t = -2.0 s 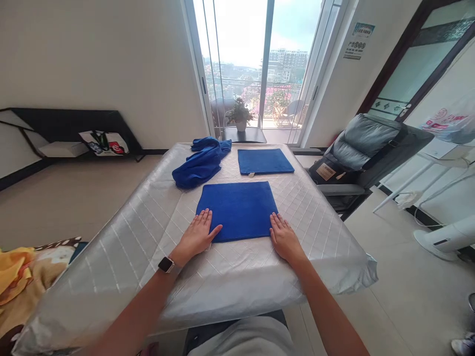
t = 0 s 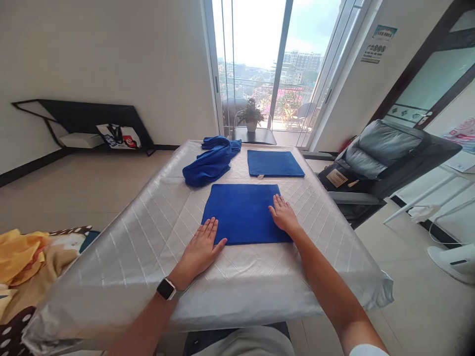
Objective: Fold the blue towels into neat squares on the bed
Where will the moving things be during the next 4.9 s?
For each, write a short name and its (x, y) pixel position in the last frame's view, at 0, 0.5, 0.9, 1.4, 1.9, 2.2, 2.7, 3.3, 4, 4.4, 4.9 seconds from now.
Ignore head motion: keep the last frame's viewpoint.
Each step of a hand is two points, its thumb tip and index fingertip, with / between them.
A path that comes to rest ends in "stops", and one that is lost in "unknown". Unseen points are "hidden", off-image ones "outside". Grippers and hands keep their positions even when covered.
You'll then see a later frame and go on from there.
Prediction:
left hand: (225, 240)/(218, 221) (224, 242)/(217, 222) (269, 233)/(270, 217) (265, 212)/(260, 200) (214, 198)/(208, 192) (215, 197)/(212, 190) (211, 197)/(211, 192) (215, 192)/(217, 191) (270, 192)/(264, 186) (231, 188)/(224, 182) (231, 188)/(223, 182)

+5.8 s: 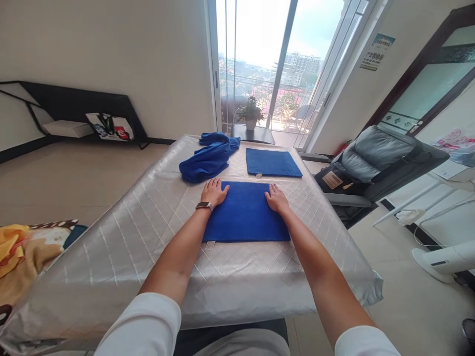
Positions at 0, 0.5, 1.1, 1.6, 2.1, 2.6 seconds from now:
left hand: (228, 186)/(220, 180) (228, 186)/(220, 179) (228, 186)/(220, 179) (245, 186)/(240, 181) (270, 192)/(266, 186) (226, 190)/(218, 183)

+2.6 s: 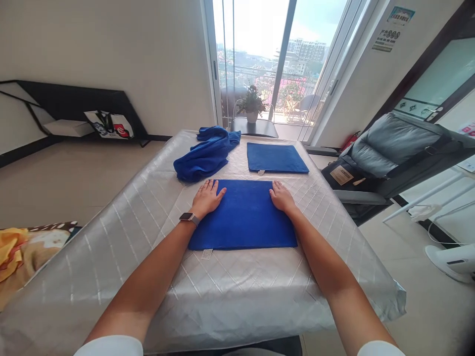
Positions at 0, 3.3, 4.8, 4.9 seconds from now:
left hand: (224, 189)/(216, 181) (196, 133)/(230, 148) (218, 200)/(210, 190) (217, 199)/(209, 190)
right hand: (270, 190)/(272, 182) (271, 200)/(273, 190) (268, 189)/(271, 181) (268, 189)/(272, 181)

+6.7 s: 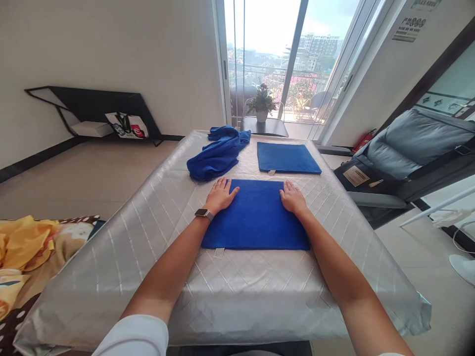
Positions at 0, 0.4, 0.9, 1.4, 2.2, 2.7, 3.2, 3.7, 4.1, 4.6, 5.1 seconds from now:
left hand: (238, 188)/(230, 180) (219, 180)/(218, 177) (247, 196)/(250, 189) (282, 204)/(276, 191) (231, 204)/(221, 192) (242, 206)/(237, 189) (296, 215)/(290, 201) (228, 223)/(223, 206) (229, 225)/(223, 208) (259, 232)/(254, 211) (285, 247)/(282, 223)
right hand: (281, 191)/(285, 183) (285, 191)/(288, 183) (281, 203)/(287, 193) (282, 203)/(288, 193) (282, 204)/(287, 193) (281, 215)/(287, 202) (285, 216)/(286, 203) (282, 215)/(287, 203) (283, 232)/(287, 216) (285, 240)/(290, 223) (285, 241)/(290, 224)

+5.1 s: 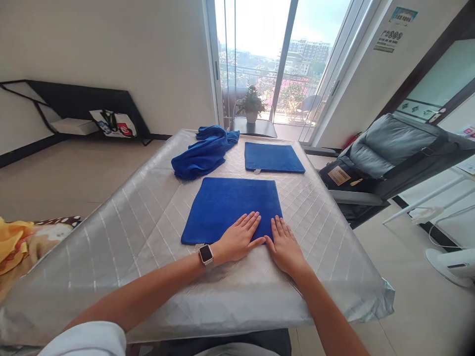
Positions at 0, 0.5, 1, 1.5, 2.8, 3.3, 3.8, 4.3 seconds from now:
left hand: (264, 241)/(262, 218) (206, 243)/(209, 222) (206, 247)/(215, 242) (222, 239)/(227, 240) (232, 216)/(227, 199) (259, 206)/(252, 194) (210, 196)/(202, 188) (200, 192)/(203, 186)
right hand: (265, 236)/(271, 220) (265, 236)/(271, 220) (261, 205)/(267, 195) (262, 204)/(268, 195) unknown

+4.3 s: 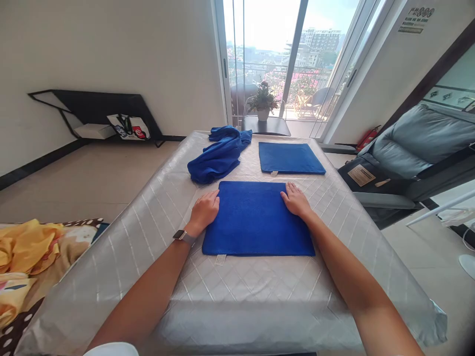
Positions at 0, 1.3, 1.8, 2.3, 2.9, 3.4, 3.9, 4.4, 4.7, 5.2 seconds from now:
left hand: (217, 197)/(220, 190) (263, 190)/(255, 182) (229, 191)/(220, 183) (227, 188)/(220, 182) (239, 196)/(235, 186) (294, 205)/(289, 195) unknown
right hand: (282, 191)/(286, 183) (284, 192)/(287, 184) (284, 192)/(287, 184) (287, 193)/(290, 182) (283, 205)/(289, 194) (288, 208)/(287, 195) (285, 206)/(288, 195) (285, 206)/(289, 195) (286, 218)/(290, 205) (285, 221)/(291, 208)

